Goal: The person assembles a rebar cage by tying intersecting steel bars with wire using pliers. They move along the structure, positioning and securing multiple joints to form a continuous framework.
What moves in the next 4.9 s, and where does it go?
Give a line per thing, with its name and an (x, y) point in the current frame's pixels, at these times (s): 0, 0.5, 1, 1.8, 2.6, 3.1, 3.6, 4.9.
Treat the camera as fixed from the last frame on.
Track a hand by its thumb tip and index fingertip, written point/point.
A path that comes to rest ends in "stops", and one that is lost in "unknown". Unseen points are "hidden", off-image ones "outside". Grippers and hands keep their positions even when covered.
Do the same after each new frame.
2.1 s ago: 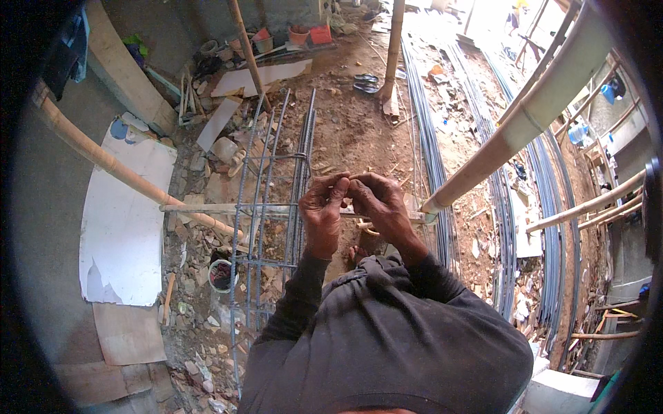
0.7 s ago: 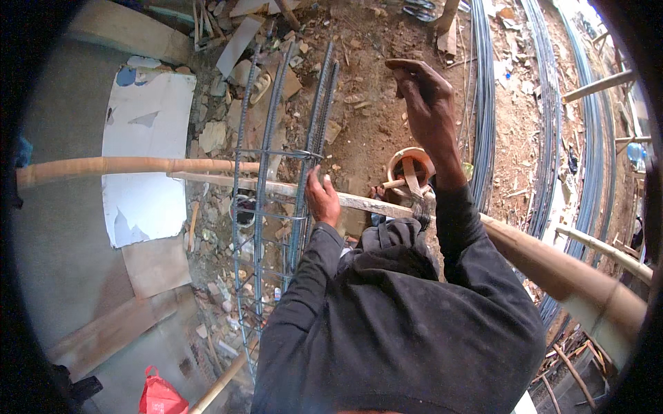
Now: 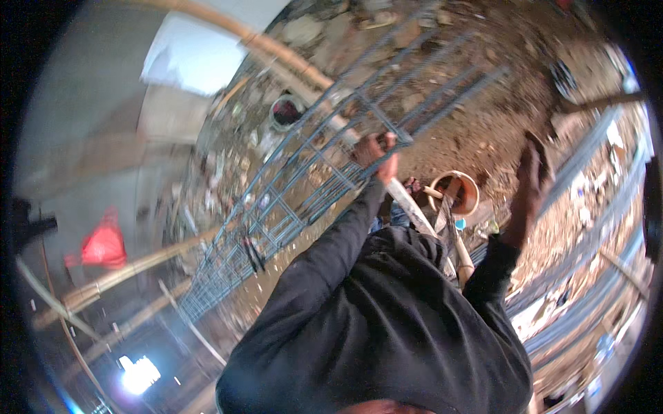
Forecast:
long ribbed steel bar: (365, 166) (357, 179) (358, 180) (358, 182) (362, 178) (360, 181) (365, 177) (360, 167)
left hand: (392, 139)/(378, 137) (380, 122)/(367, 119) (391, 132)/(384, 130) (421, 145)/(395, 130) (408, 139)/(398, 133) (407, 140)/(397, 136) (397, 138)/(389, 135) (389, 149)/(379, 149)
right hand: (532, 146)/(530, 134) (528, 123)/(523, 112) (519, 123)/(518, 113) (508, 124)/(512, 110) (494, 118)/(492, 108) (497, 124)/(495, 115) (494, 133)/(490, 123) (515, 138)/(509, 131)

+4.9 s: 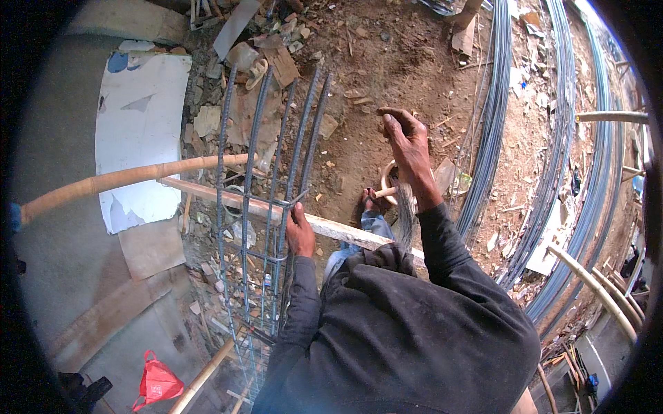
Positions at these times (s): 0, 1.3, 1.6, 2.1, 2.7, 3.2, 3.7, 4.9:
thin tie wire: hidden hidden hidden (342, 160) (345, 161) (345, 160) (342, 165) (314, 200)
long ribbed steel bar: (292, 228) (291, 228) (290, 227) (287, 219) (273, 217) (267, 221) (274, 215) (277, 231)
left hand: (297, 203)/(296, 204) (300, 200)/(296, 196) (298, 200)/(299, 200) (289, 208)/(285, 204) (275, 203)/(272, 207) (276, 211)/(271, 210) (283, 211)/(270, 204) (270, 218)/(275, 220)
right hand: (387, 116)/(380, 112) (359, 167)/(362, 160) (345, 183)/(351, 180) (353, 173)/(354, 165) (360, 170)/(362, 169) (361, 170)/(360, 169) (353, 173)/(351, 172) (325, 207)/(323, 203)

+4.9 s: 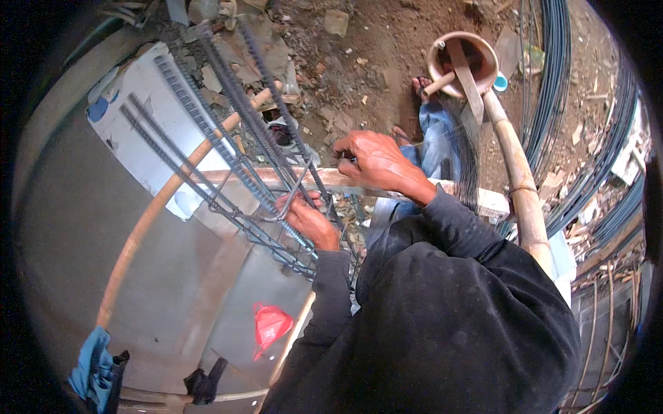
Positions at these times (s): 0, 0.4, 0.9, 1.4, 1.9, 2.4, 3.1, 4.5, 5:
thin tie wire: (329, 157) (316, 167) (317, 163) (316, 171) (303, 184) (306, 184) (312, 160) hidden (304, 174)
long ribbed steel bar: (305, 203) (316, 189) (318, 192) (326, 194) (329, 186) (319, 197) (318, 198) (332, 173) (320, 190)
left hand: (289, 195)/(298, 189) (304, 178)/(306, 163) (308, 172)/(311, 163) (315, 171)/(309, 161) (317, 167)/(319, 154) (312, 170)/(309, 159) (310, 175)/(309, 169) (332, 149)/(320, 140) (301, 166)/(304, 152)
right hand: (346, 164)/(344, 154) (327, 171)/(325, 163) (323, 166)/(330, 154) (325, 169)/(324, 158) (319, 186)/(306, 183) (324, 186)/(314, 183) (307, 147)/(310, 144) (309, 159)/(297, 147) (317, 165)/(313, 146)

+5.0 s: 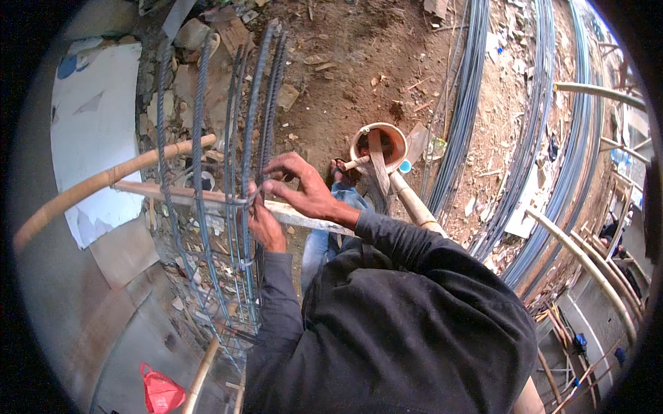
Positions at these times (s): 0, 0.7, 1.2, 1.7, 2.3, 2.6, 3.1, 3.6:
wooden plank piece: (378, 160) (377, 161) (386, 155) (427, 161) (344, 18) (248, 57) (295, 6) (274, 20)
left hand: (251, 188)/(251, 181) (257, 218)/(246, 213) (256, 213)/(249, 206) (256, 209)/(252, 200) stops
right hand: (274, 182)/(273, 168) (382, 180)/(384, 176) (385, 161)/(391, 162) (438, 159)/(440, 162) (359, 59)/(357, 43) (303, 59)/(290, 45) (297, 64)/(290, 52) (298, 57)/(289, 41)

